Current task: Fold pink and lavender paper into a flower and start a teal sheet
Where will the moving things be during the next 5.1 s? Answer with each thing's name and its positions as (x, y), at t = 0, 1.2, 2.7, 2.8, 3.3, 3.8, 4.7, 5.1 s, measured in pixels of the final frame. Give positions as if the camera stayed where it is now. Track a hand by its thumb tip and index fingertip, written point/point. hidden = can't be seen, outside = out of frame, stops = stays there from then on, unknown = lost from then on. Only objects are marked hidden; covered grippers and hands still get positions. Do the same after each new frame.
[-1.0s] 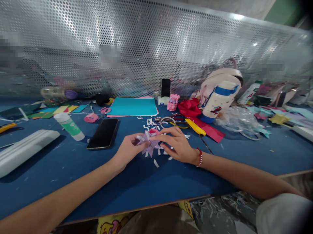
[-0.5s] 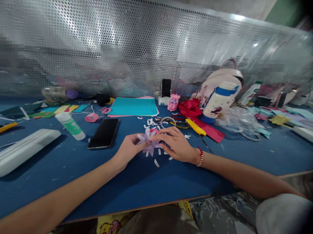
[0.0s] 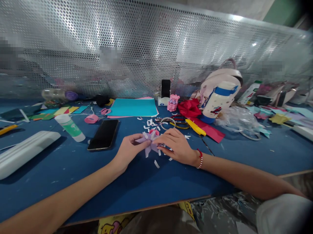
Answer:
left hand: (153, 142)/(150, 141) (157, 146)/(154, 147) (157, 146)/(155, 145) (157, 146)/(155, 145) (158, 147)/(155, 147) (157, 145)/(156, 143) (154, 145)/(153, 147) (155, 146)/(155, 146)

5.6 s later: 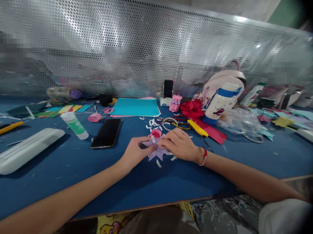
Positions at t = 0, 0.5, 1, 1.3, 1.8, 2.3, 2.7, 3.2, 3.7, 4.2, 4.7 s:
lavender paper flower: (156, 148) (150, 139) (150, 139) (151, 141) (152, 141) (153, 142) (155, 147) (155, 149) stops
left hand: (160, 145)/(159, 146) (153, 138)/(151, 138) (154, 138)/(151, 138) (155, 140)/(152, 139) (155, 141)/(152, 140) (154, 141)/(153, 141) (157, 145)/(155, 145) (156, 148)/(154, 150) (155, 148)/(154, 151) (157, 148)/(154, 151) (158, 148)/(156, 151)
right hand: (162, 142)/(161, 144) (177, 132)/(176, 134) (165, 138)/(164, 137) (165, 137)/(162, 138) (164, 139)/(162, 138) (165, 137)/(165, 138) (162, 140)/(159, 140) (159, 145)/(159, 144) (158, 146)/(159, 145) (159, 143)/(161, 145) (162, 146)/(162, 146)

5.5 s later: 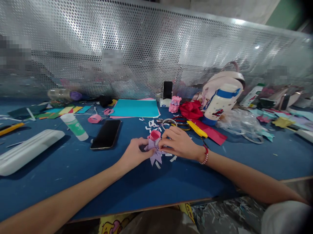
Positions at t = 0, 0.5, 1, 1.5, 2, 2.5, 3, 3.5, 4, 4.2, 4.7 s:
left hand: (155, 148)/(147, 154) (154, 148)/(144, 153) (153, 148)/(144, 153) (155, 147)/(152, 152) (156, 147)/(154, 152) (158, 149)/(154, 151) (157, 147)/(156, 147) (159, 149)/(157, 150) stops
right hand: (159, 150)/(161, 147) (159, 151)/(160, 149) (159, 149)/(160, 148) (159, 145)/(162, 138) (159, 144)/(159, 141) (161, 143)/(160, 140) (160, 145)/(159, 144) (159, 149)/(159, 147) (160, 149)/(160, 148) (161, 149)/(161, 148) (160, 150)/(159, 146)

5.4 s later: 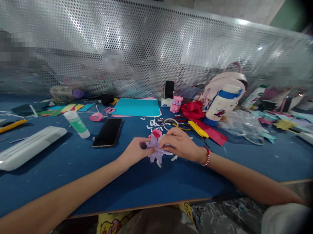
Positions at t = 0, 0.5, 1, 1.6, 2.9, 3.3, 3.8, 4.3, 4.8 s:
lavender paper flower: (156, 149) (156, 146) (152, 140) (154, 142) (156, 148) (157, 153) stops
left hand: (160, 148)/(157, 151) (159, 146)/(157, 147) (155, 140)/(153, 140) (158, 143)/(156, 142) (158, 147)/(154, 150) (159, 153)/(159, 153) stops
right hand: (161, 148)/(162, 147) (164, 143)/(162, 144) (176, 128)/(171, 132) (166, 138)/(164, 137) (163, 143)/(160, 141) (161, 147)/(160, 147) (161, 149)/(161, 148) (161, 148)/(160, 148) (162, 147)/(159, 145)

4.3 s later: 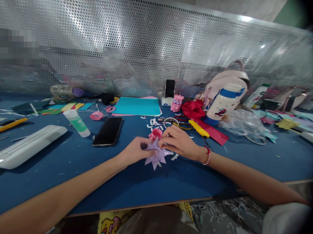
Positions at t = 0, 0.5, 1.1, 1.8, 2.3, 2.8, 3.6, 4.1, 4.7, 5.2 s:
lavender paper flower: (156, 153) (157, 152) (157, 153) (157, 151) (157, 154) (157, 156) (158, 155) (158, 157) (157, 149) (156, 146)
left hand: (159, 152)/(158, 153) (161, 151)/(159, 152) (161, 153)/(159, 153) (160, 151)/(155, 154) (160, 154)/(160, 153) (160, 155)/(161, 154) (160, 155)/(162, 153) (160, 156)/(162, 154) (159, 149)/(156, 150) (159, 146)/(159, 144)
right hand: (161, 147)/(160, 147) (162, 146)/(159, 145) (161, 147)/(161, 147) (162, 146)/(159, 142) (161, 147)/(162, 146) (161, 147)/(161, 148) (163, 147)/(162, 147) (164, 147)/(161, 149) (175, 129)/(174, 133) (166, 136)/(166, 134)

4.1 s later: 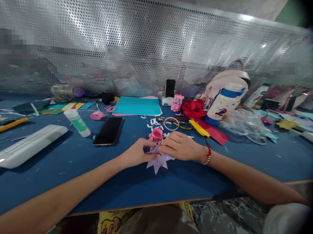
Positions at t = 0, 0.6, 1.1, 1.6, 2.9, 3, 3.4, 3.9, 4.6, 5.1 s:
lavender paper flower: (158, 157) (157, 148) (156, 145) (159, 153) (157, 152) (157, 152) (152, 141) (158, 142) (158, 139) (158, 139)
left hand: (161, 156)/(163, 154) (159, 149)/(157, 150) (159, 145)/(159, 144) (160, 153)/(159, 152) (156, 150)/(156, 151) (157, 150)/(158, 150) (149, 140)/(153, 141) (146, 140)/(158, 136) (158, 142)/(154, 140) (155, 140)/(154, 139)
right hand: (164, 147)/(161, 149) (175, 129)/(175, 132) (166, 135)/(166, 133) (167, 143)/(163, 143) (162, 148)/(162, 145) (161, 148)/(161, 145) (167, 131)/(167, 137) (161, 142)/(160, 130) (161, 143)/(161, 136) (162, 144)/(162, 134)

